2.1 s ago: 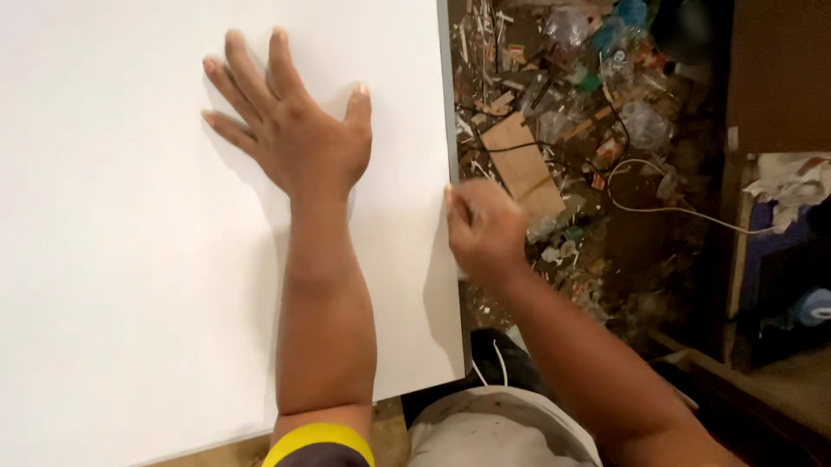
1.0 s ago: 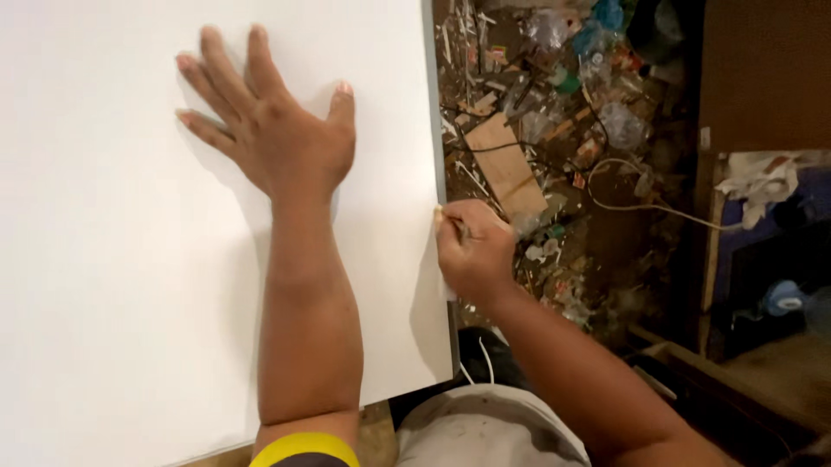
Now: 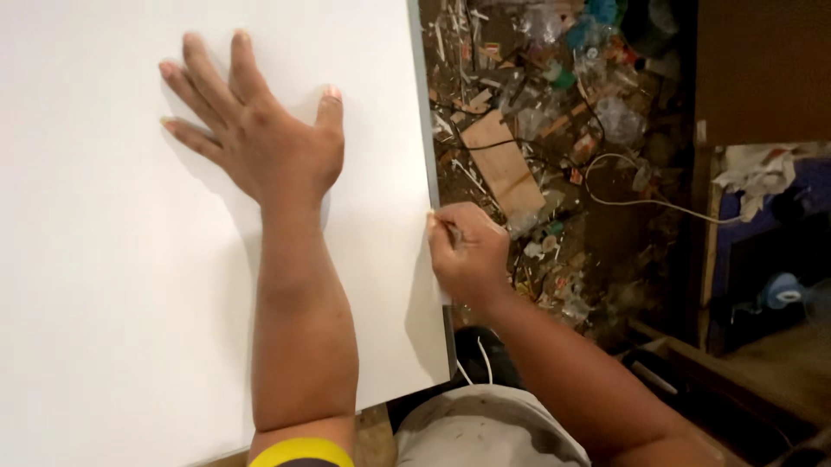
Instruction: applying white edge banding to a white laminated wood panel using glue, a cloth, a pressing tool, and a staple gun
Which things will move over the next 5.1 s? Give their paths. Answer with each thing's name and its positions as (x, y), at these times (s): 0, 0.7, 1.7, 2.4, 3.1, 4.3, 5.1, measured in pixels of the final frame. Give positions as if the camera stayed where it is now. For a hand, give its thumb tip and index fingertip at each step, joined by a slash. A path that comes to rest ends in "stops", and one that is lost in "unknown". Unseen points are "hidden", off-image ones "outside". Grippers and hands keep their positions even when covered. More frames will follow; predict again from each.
small white cloth: (439, 239) (439, 238) (428, 182) (422, 117) (434, 204) (435, 209) (434, 193)
right hand: (436, 212)/(433, 218) (438, 213)/(435, 218) (428, 166)/(432, 192) (424, 102)/(430, 124) (430, 173)/(431, 186) (436, 179)/(433, 190) (434, 172)/(429, 181)

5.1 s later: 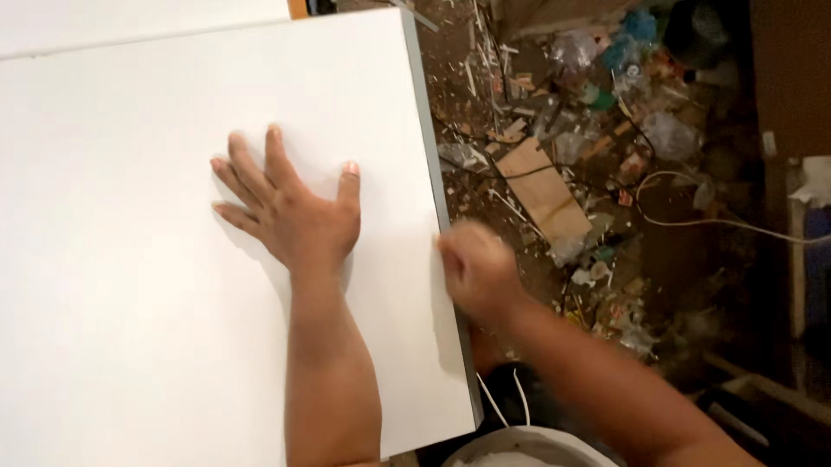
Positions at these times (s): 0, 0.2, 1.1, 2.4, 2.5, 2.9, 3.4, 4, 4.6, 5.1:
small white cloth: (445, 257) (420, 120) (414, 101) (415, 68) (419, 79) (413, 47) (416, 64) (415, 59) (434, 153) (424, 108)
left hand: (349, 169)/(272, 131) (351, 170)/(270, 130) (334, 102)/(255, 65) (341, 99)/(259, 56) (342, 96)/(259, 53) stops
right hand: (444, 238)/(441, 245) (431, 116)/(437, 141) (416, 103)/(414, 115) (416, 54)/(414, 62) (418, 56)/(419, 67) (410, 28)/(411, 38) (415, 48)/(412, 48) (415, 49)/(418, 58) (427, 119)/(427, 127) (424, 94)/(430, 115)

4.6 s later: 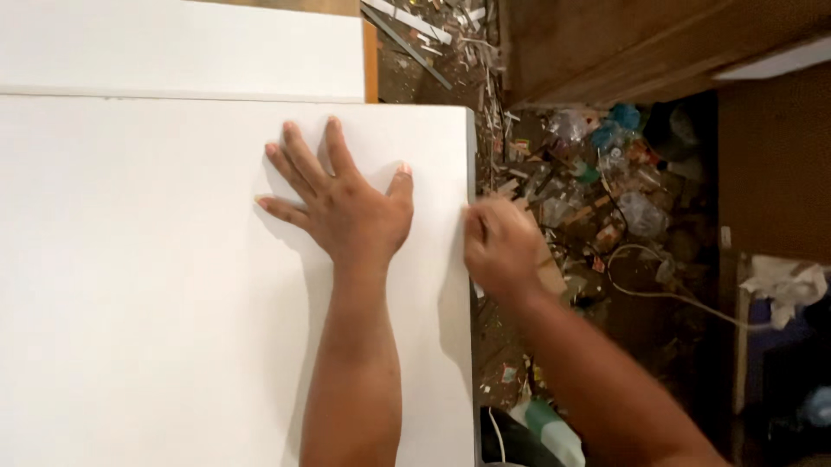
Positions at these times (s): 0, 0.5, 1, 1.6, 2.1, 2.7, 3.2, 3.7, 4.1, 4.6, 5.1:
small white cloth: (471, 236) (470, 195) (468, 241) (470, 229) (468, 274) (477, 231) (472, 289) (567, 412) (573, 391) (599, 355) (527, 292)
left hand: (402, 176)/(329, 126) (404, 175)/(328, 128) (402, 175)/(326, 127) (399, 175)/(325, 127) (399, 177)/(328, 126) (397, 171)/(324, 121) (396, 185)/(329, 139) (450, 154)/(433, 93) (475, 281)/(466, 231) (481, 464)/(458, 450) outside
right hand: (470, 205)/(468, 211) (472, 183)/(474, 202) (471, 215)/(474, 235) (470, 214)/(470, 227) (468, 259)/(466, 271) (478, 208)/(479, 226) (476, 252)/(469, 249) (561, 383)/(559, 383) (568, 366)/(565, 364) (589, 335)/(588, 328) (496, 283)/(488, 263)

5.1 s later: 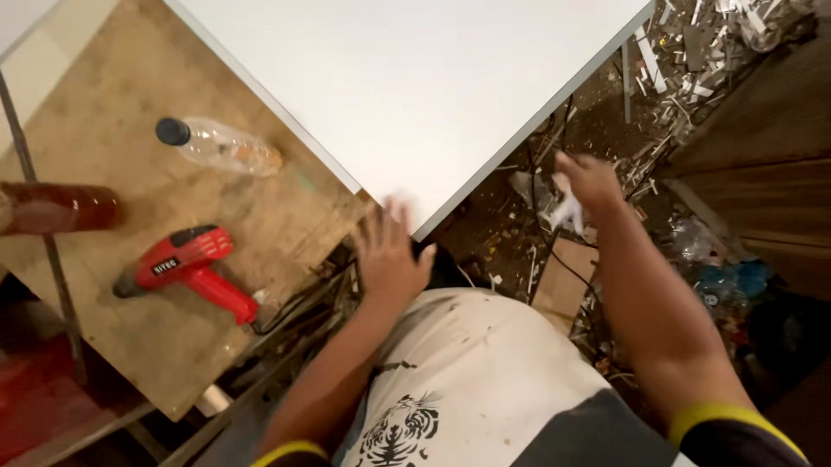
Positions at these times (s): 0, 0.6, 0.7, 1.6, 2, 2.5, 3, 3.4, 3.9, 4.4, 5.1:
white laminated panel with grey edge: (409, 71) (397, 62) (404, 61) (441, 72) (463, 124) (494, 120) (519, 71) (490, 69) (402, 30) (397, 8) (397, 8)
small white cloth: (566, 205) (558, 205) (554, 177) (551, 254) (682, 247) (658, 277) (609, 283) (563, 292) (453, 272) (451, 234) (537, 355)
clear plastic bottle with black cap: (221, 147) (221, 147) (221, 147) (221, 147) (221, 147) (221, 147) (221, 147) (217, 141) (194, 109) (309, 125) (435, 262)
left hand: (434, 249)/(404, 202) (421, 240)/(378, 208) (420, 222)/(365, 201) (377, 227)/(371, 244) (364, 249)/(359, 272) (352, 233)/(333, 246) (303, 172)/(291, 173) (237, 126)/(193, 132) (221, 97)/(183, 93) (340, 144)/(315, 113) (452, 315)/(455, 260)
right hand: (555, 169)/(560, 166) (551, 156)/(562, 166) (556, 122)/(561, 140) (553, 208)/(559, 213) (663, 185)/(671, 186) (638, 227)/(648, 224) (619, 233)/(620, 241) (550, 237)/(568, 212) (446, 221)/(469, 195) (454, 205)/(453, 194) (544, 337)/(547, 295)

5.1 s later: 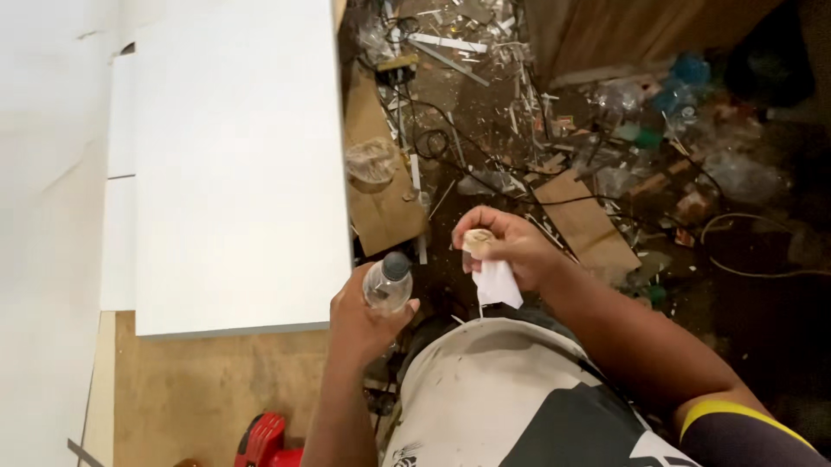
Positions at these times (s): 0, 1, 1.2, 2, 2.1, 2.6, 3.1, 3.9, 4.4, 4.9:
small white cloth: (492, 272) (484, 267) (481, 263) (478, 257) (479, 260) (475, 269) (447, 278) (368, 315) (361, 307) (336, 254)
clear plastic bottle with black cap: (387, 287) (430, 290) (427, 285) (420, 272) (421, 273) (420, 279) (373, 276) (246, 256) (241, 244) (247, 243)
left hand: (418, 306)/(385, 272) (453, 317)/(420, 285) (448, 308)/(414, 285) (440, 297)/(402, 281) (441, 298)/(402, 282) (440, 301)/(400, 292) (386, 298)/(357, 280) (267, 245)/(222, 258) (276, 240)/(223, 255) (275, 240)/(226, 254)
right hand: (478, 257)/(458, 232) (469, 248)/(463, 236) (464, 245)/(455, 229) (466, 238)/(452, 225) (467, 239)/(452, 227) (461, 246)/(449, 237) (431, 253)/(420, 246) (365, 315)/(372, 312) (359, 304)/(361, 305) (338, 258)/(344, 270)

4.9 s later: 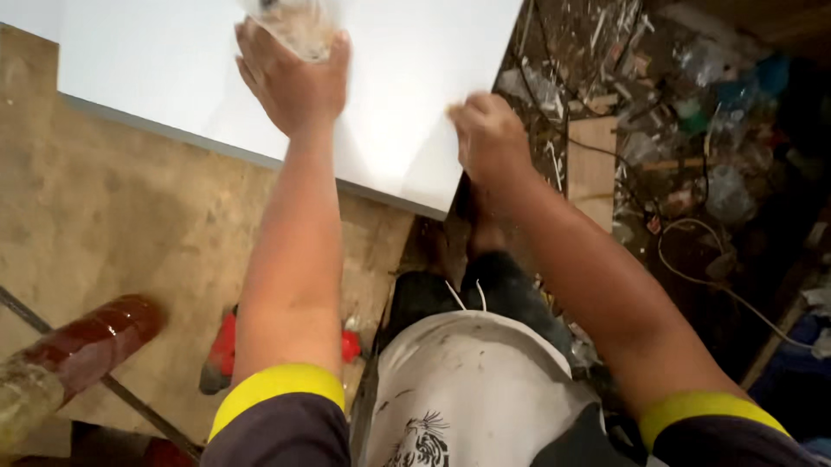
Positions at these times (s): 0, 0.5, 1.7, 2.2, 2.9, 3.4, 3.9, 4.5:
small white cloth: (456, 117) (442, 155) outside outside (491, 66) (473, 164) (462, 175) (463, 170)
clear plastic bottle with black cap: (293, 21) outside (270, 66) (316, 35) (272, 19) outside outside outside
left hand: (342, 40)/(254, 21) (340, 39)/(251, 20) (347, 50)/(293, 36) (352, 46)/(346, 27) (338, 33)/(294, 24) (342, 37)/(247, 22) (341, 27)/(250, 10) (339, 25)/(243, 12)
right hand: (455, 124)/(457, 145) (446, 144)/(446, 152) outside outside (485, 65)/(486, 73) (475, 157)/(476, 151) (465, 174)/(463, 185) (469, 162)/(464, 161)

